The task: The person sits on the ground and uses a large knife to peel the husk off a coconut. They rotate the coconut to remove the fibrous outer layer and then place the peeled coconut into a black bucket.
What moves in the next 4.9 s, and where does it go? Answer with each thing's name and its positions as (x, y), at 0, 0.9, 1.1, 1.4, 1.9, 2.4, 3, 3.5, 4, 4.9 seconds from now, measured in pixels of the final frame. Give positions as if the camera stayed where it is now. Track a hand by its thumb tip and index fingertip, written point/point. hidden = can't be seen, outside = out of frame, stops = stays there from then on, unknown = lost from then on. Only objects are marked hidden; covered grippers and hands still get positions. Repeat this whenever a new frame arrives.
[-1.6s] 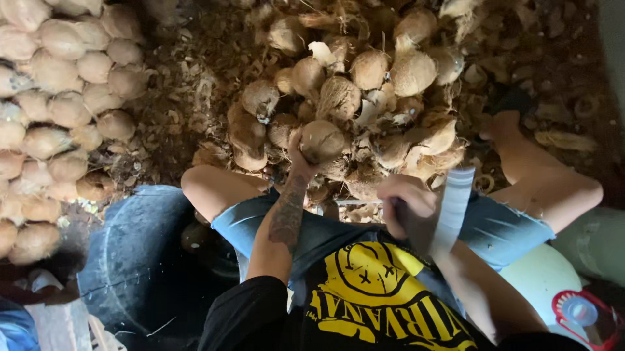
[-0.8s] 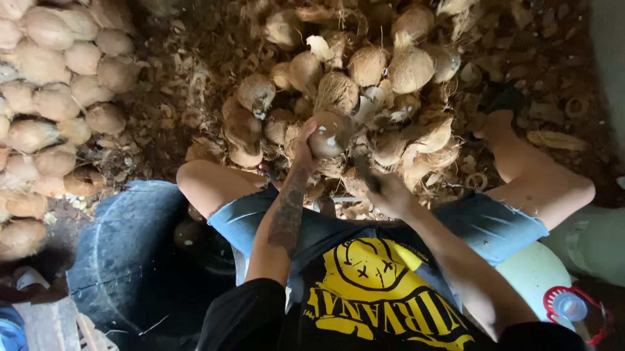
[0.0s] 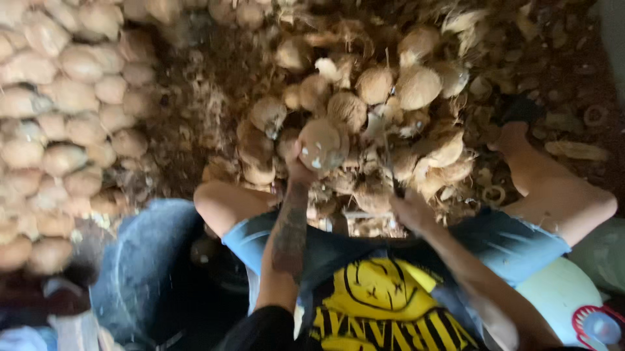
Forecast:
large curved knife: (388, 161) (426, 129) (481, 224) (382, 172) (380, 173) (358, 169) (363, 171) (392, 154) (370, 176) (385, 172)
left hand: (300, 131)/(315, 137) (304, 133)/(321, 131) (300, 132)/(317, 133) (303, 132)/(322, 129) (301, 132)/(322, 127) (307, 133)/(323, 132) (307, 132)/(322, 134) (289, 135)/(308, 121) (307, 134)/(322, 131) (305, 136)/(320, 133)
right hand: (389, 202)/(391, 209) (382, 196)/(385, 195) (389, 211)/(394, 208) (381, 205)/(387, 217) (375, 206)/(374, 199) (379, 202)/(387, 210) (375, 210)/(381, 216) (369, 199)/(373, 203) (371, 205)/(369, 207) (382, 205)/(386, 208)

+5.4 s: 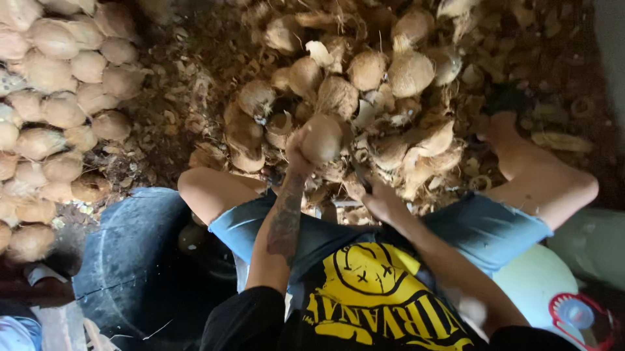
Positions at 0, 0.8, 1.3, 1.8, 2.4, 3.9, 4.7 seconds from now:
large curved knife: (356, 164) (359, 155) (366, 164) (362, 169) (349, 189) (358, 190) (366, 145)
left hand: (300, 129)/(313, 125) (290, 130)/(299, 116) (286, 133)/(301, 128) (287, 130)/(305, 126) (299, 125)/(316, 125) (314, 118)/(322, 122) (306, 126)/(323, 123)

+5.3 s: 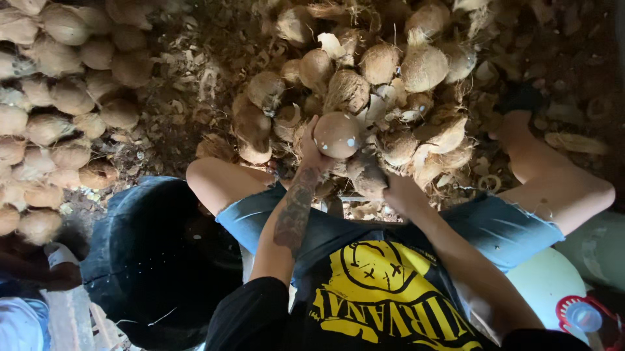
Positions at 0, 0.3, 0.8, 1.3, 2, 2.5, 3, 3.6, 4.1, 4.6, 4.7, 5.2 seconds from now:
smooth peeled coconut with white spots: (337, 135) (329, 138) (332, 131) (333, 128) (341, 133) (347, 148) (345, 131) (340, 137) (338, 132) (328, 133) (327, 128) (319, 126)
large curved knife: (373, 158) (390, 148) (385, 140) (380, 139) (393, 138) (384, 156) (378, 150) (366, 154) (381, 88) (385, 97) stops
left hand: (317, 117)/(336, 118) (305, 115)/(325, 113) (310, 117)/(329, 118) (309, 112)/(329, 113) (318, 113)/(338, 115) (345, 131)/(345, 133) (329, 115)/(348, 115) (326, 116)/(339, 119) (320, 113)/(335, 117) (311, 115)/(325, 119) (309, 113)/(324, 115) (296, 111)/(314, 108)
right hand: (384, 195)/(387, 196) (389, 187)/(393, 179) (389, 194)/(393, 188) (384, 189)/(387, 183) (392, 183)/(395, 192) (394, 201)/(396, 196) (387, 200)/(388, 190) (380, 195)/(381, 185) (384, 126)/(397, 108) (363, 119)/(370, 107) (336, 117)/(342, 109) (335, 104)/(336, 104)

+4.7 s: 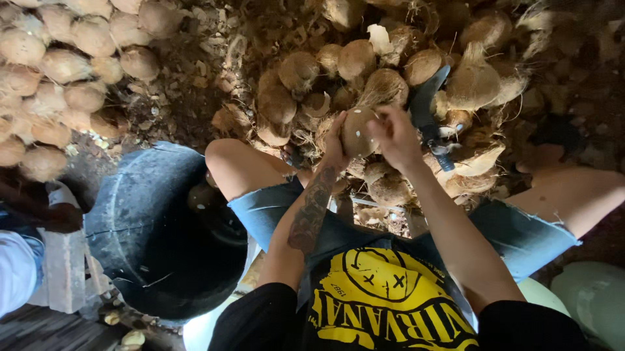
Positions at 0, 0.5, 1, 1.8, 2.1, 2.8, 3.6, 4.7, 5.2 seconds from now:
smooth peeled coconut with white spots: (360, 132) (355, 129) (246, 136) (181, 214) (208, 212) (234, 213) (228, 217) stops
left hand: (345, 112)/(358, 116) (333, 109)/(351, 108) (207, 139)/(220, 124) (156, 226)/(173, 218) (180, 218)/(204, 215) (215, 219)/(221, 214) (205, 218)/(214, 218) (251, 76)/(261, 76) (285, 102)/(262, 95)
right hand: (374, 123)/(381, 115) (377, 111)/(377, 111) (237, 113)/(252, 102) (162, 201)/(172, 195) (195, 198)/(201, 195) (228, 205)/(227, 198) (220, 205)/(217, 200) (384, 54)/(381, 45) (443, 130)/(442, 125)

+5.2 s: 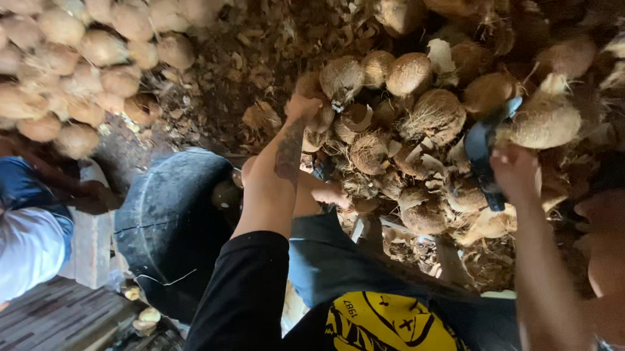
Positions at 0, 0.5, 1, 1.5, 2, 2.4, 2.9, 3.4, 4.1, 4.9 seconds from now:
large curved knife: (479, 146) (480, 143) (477, 139) (497, 146) (513, 214) (464, 211) (481, 138) (482, 139) (486, 142) (486, 142)
fibrous brown coconut: (316, 109) (315, 109) (324, 132) (371, 131) (391, 177) (391, 170) (388, 168) (394, 175) (430, 225) (431, 241)
left hand: (323, 107)/(300, 94) (335, 117)/(297, 86) (340, 124)/(297, 114) (337, 125)/(362, 119) (372, 157)/(378, 151) (370, 150)/(383, 150) (367, 150)/(378, 150) (370, 151)/(396, 155) (422, 181)/(442, 194) (451, 195)/(463, 198)
right hand: (496, 161)/(495, 154) (481, 192)/(495, 179) (470, 188)/(475, 184) (465, 198)/(473, 192) (447, 255)/(452, 259) (437, 241)/(436, 247) (459, 173)/(478, 174) (466, 174)/(493, 161) (518, 221)/(468, 241) (581, 205)/(501, 235)

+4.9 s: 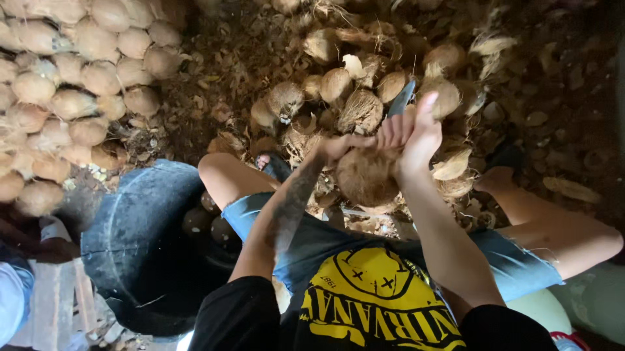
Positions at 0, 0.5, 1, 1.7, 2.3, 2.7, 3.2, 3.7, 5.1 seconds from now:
large curved knife: (400, 101) (400, 101) (400, 101) (400, 101) (400, 101) (400, 101) (400, 101) (400, 101) (402, 148)
fibrous brown coconut: (368, 175) (381, 169) (371, 154) (364, 175) (378, 161) (387, 145) (353, 139) (361, 151) (361, 159)
long strip of coconut husk: hidden hidden hidden hidden (430, 111) (437, 85) (519, 57) (383, 22) (394, 45)
small tuft of husk fiber: hidden (436, 106) (448, 117) hidden hidden hidden hidden hidden hidden
left hand: (381, 148)/(393, 153) (364, 142)/(389, 144) (355, 130)/(376, 136) (358, 141)/(373, 150) (373, 151)/(390, 121) (372, 141)/(392, 116) (333, 133)/(354, 128) (342, 145)/(357, 140) (347, 154)/(370, 123)
right hand: (442, 102)/(407, 145) (496, 97)/(471, 90) (510, 78)/(468, 99) (380, 139)/(377, 170) (480, 72)/(443, 106) (507, 72)/(478, 85) (602, 52)/(584, 31) (449, 2)/(441, 30) (379, 177)/(393, 163)

